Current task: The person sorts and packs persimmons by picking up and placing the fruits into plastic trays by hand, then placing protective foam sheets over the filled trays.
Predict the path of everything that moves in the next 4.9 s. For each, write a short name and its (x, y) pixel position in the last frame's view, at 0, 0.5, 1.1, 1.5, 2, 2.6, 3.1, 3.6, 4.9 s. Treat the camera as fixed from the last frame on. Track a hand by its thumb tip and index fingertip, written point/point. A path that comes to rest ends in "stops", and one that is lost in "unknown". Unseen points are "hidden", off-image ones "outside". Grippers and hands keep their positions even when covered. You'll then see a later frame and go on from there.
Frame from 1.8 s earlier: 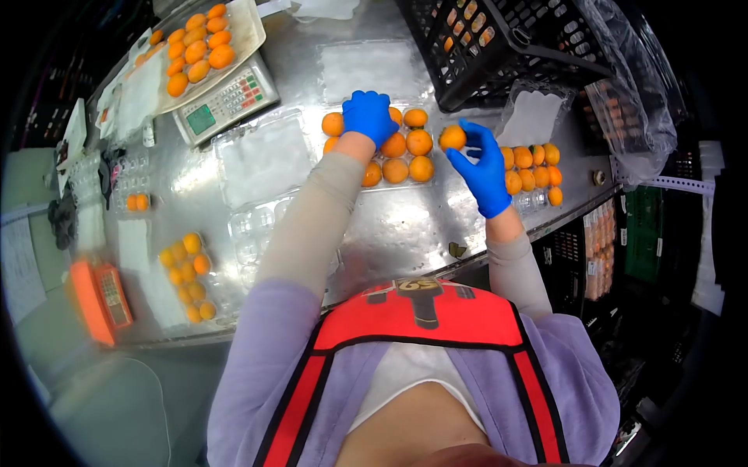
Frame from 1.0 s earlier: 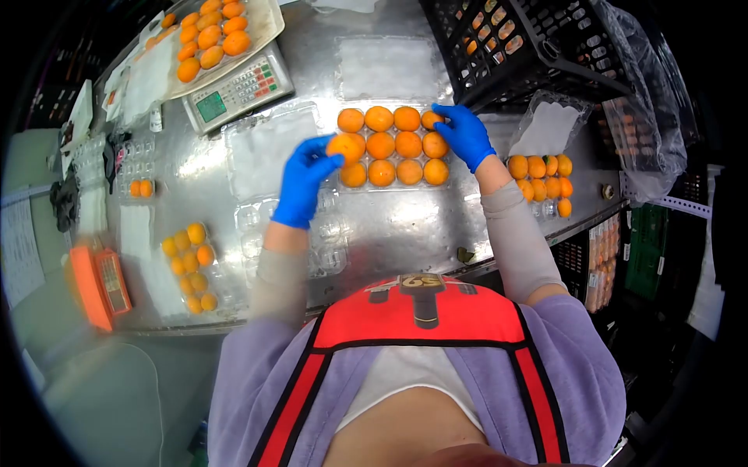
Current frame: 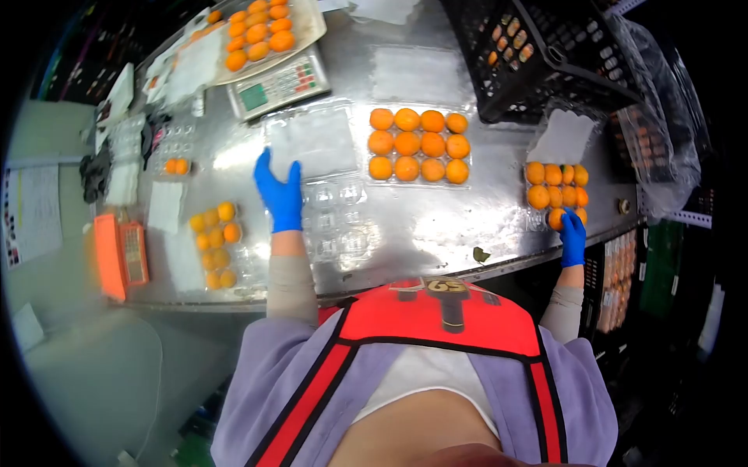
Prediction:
empty clear plastic clamshell: (321, 181) (321, 181) (320, 215) (308, 221) (160, 282) (162, 270) stops
open clear tray of twelve persimmons: (418, 145) (418, 145) (418, 145) (418, 145) (418, 145) (418, 145) (407, 147) (387, 168) (414, 150)
open clear tray of twelve large persimmons: (258, 28) (258, 28) (258, 28) (258, 28) (258, 28) (258, 28) (258, 28) (258, 28) (264, 44)
left hand: (296, 164)/(267, 151) (274, 233)/(253, 213) (299, 254)/(278, 236) (274, 248)/(281, 235) (170, 304)/(172, 298) (173, 274)/(194, 284) (181, 252)/(192, 249) (328, 154)/(336, 158) (250, 63)/(254, 65)
right hand: (565, 214)/(563, 210) (557, 197)/(570, 183) (381, 220)/(374, 212) (382, 218)/(367, 197) (424, 188)/(416, 175) (481, 144)/(481, 132) (450, 97)/(442, 105) (438, 120)/(437, 123) (466, 122)/(472, 105)

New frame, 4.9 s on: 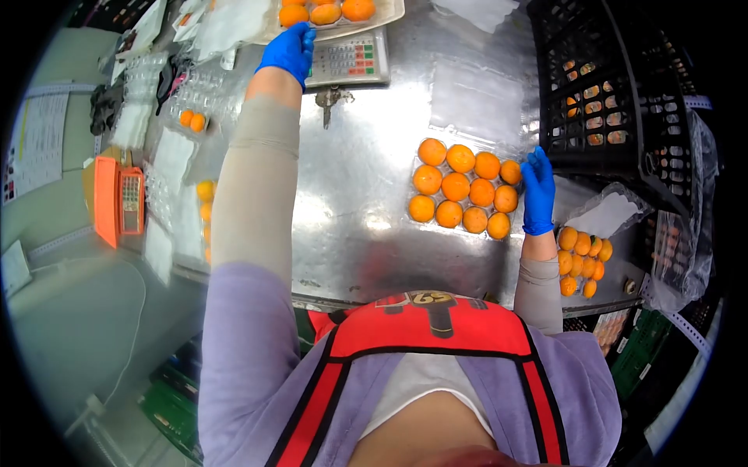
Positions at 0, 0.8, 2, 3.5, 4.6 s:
open clear tray of twelve persimmons: (467, 189) (467, 189) (471, 193) outside outside
open clear tray of twelve large persimmons: (326, 7) (321, 98) (347, 157) stops
left hand: (303, 25)/(308, 29) (299, 161)/(297, 148) (463, 158)/(428, 124) (265, 33)/(273, 29) (257, 190)/(264, 176)
right hand: (523, 167)/(534, 149) (369, 94)/(353, 97) (491, 243)/(478, 234) (408, 26)/(405, 6) (597, 97)/(592, 81)

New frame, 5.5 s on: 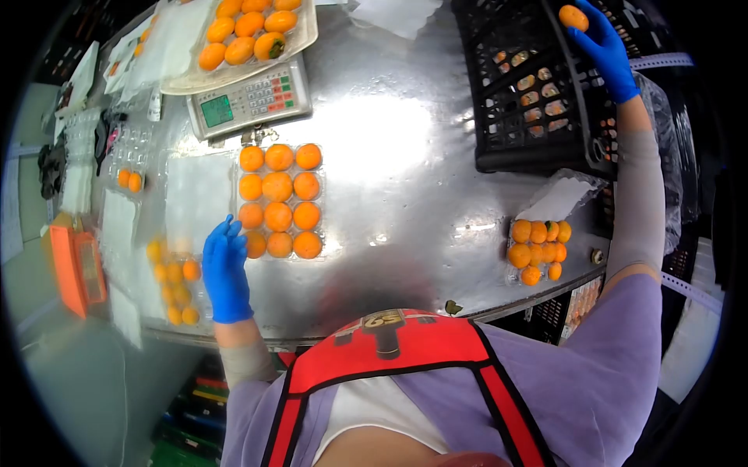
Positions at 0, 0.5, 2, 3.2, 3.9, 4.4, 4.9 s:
persimmon with green calyx: (573, 19) (525, 182) (272, 176) (289, 178) (287, 176) (294, 186) (268, 260)
clamshell pack of persimmons with foam sheet: hidden hidden hidden hidden hidden (614, 43) (524, 143)
left hand: (220, 238)/(227, 222) (291, 251)/(294, 224) (297, 186)/(261, 150) (266, 183)/(296, 159) (253, 175)/(301, 163) (269, 188)/(296, 167) (300, 274)/(246, 231)
right hand: (573, 29)/(575, 1) (531, 207)/(544, 133) (564, 81)/(562, 71) (568, 82)/(569, 71) (574, 75)/(577, 65) (639, 62)/(639, 53) (584, 216)/(604, 169)

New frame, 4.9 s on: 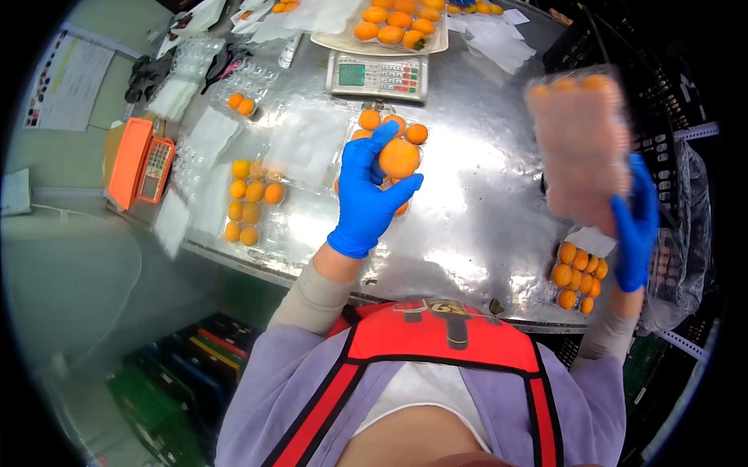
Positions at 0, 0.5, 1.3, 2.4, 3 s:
persimmon with green calyx: (400, 159) (408, 172) (431, 186) (432, 182) (438, 175)
clamshell pack of persimmons with foam sheet: (581, 146) (481, 186) (481, 194) stops
left hand: (419, 180)/(393, 130) (424, 196)/(406, 140) (438, 205)/(430, 157) (433, 208)/(430, 159) (435, 199)/(430, 157)
right hand: (619, 195)/(632, 162) (483, 234)/(481, 203) (436, 183)/(437, 160) (435, 197)/(449, 149) (431, 189)/(441, 148)

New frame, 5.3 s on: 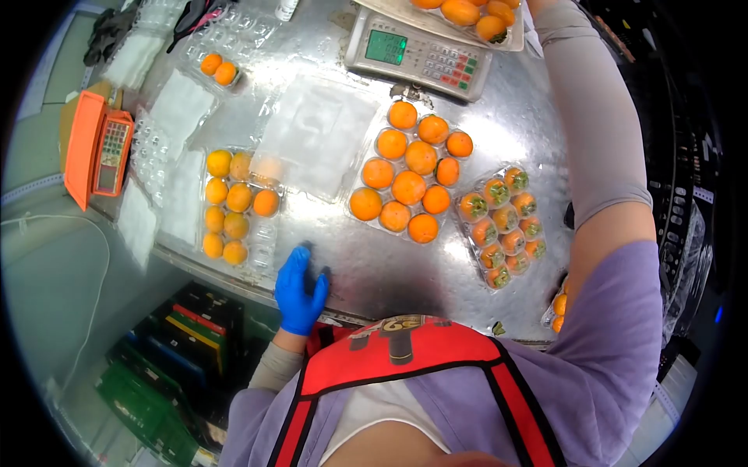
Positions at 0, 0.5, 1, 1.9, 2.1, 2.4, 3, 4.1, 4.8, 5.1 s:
orange persimmon: hidden hidden hidden hidden hidden (623, 101) (615, 320) (576, 326) (571, 340) (571, 340)

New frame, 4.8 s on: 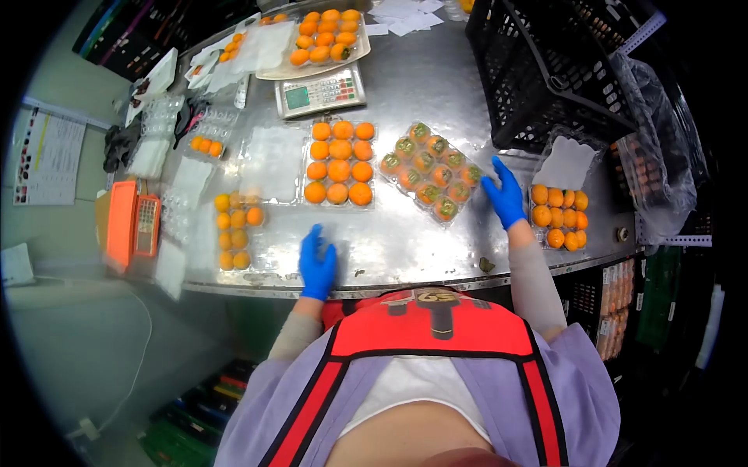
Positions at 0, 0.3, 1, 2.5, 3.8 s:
clamshell pack of persimmons with foam sheet: (431, 172) (428, 174) (423, 176) (444, 183) (442, 161)
left hand: (330, 247)/(318, 227) (423, 218)/(406, 201) (402, 191)/(393, 174) (443, 223)/(449, 191) (449, 193)/(458, 170)
right hand: (484, 180)/(495, 160) (465, 175)/(465, 176) (463, 197)/(452, 197) (461, 214)/(458, 215) (451, 196)/(443, 201)

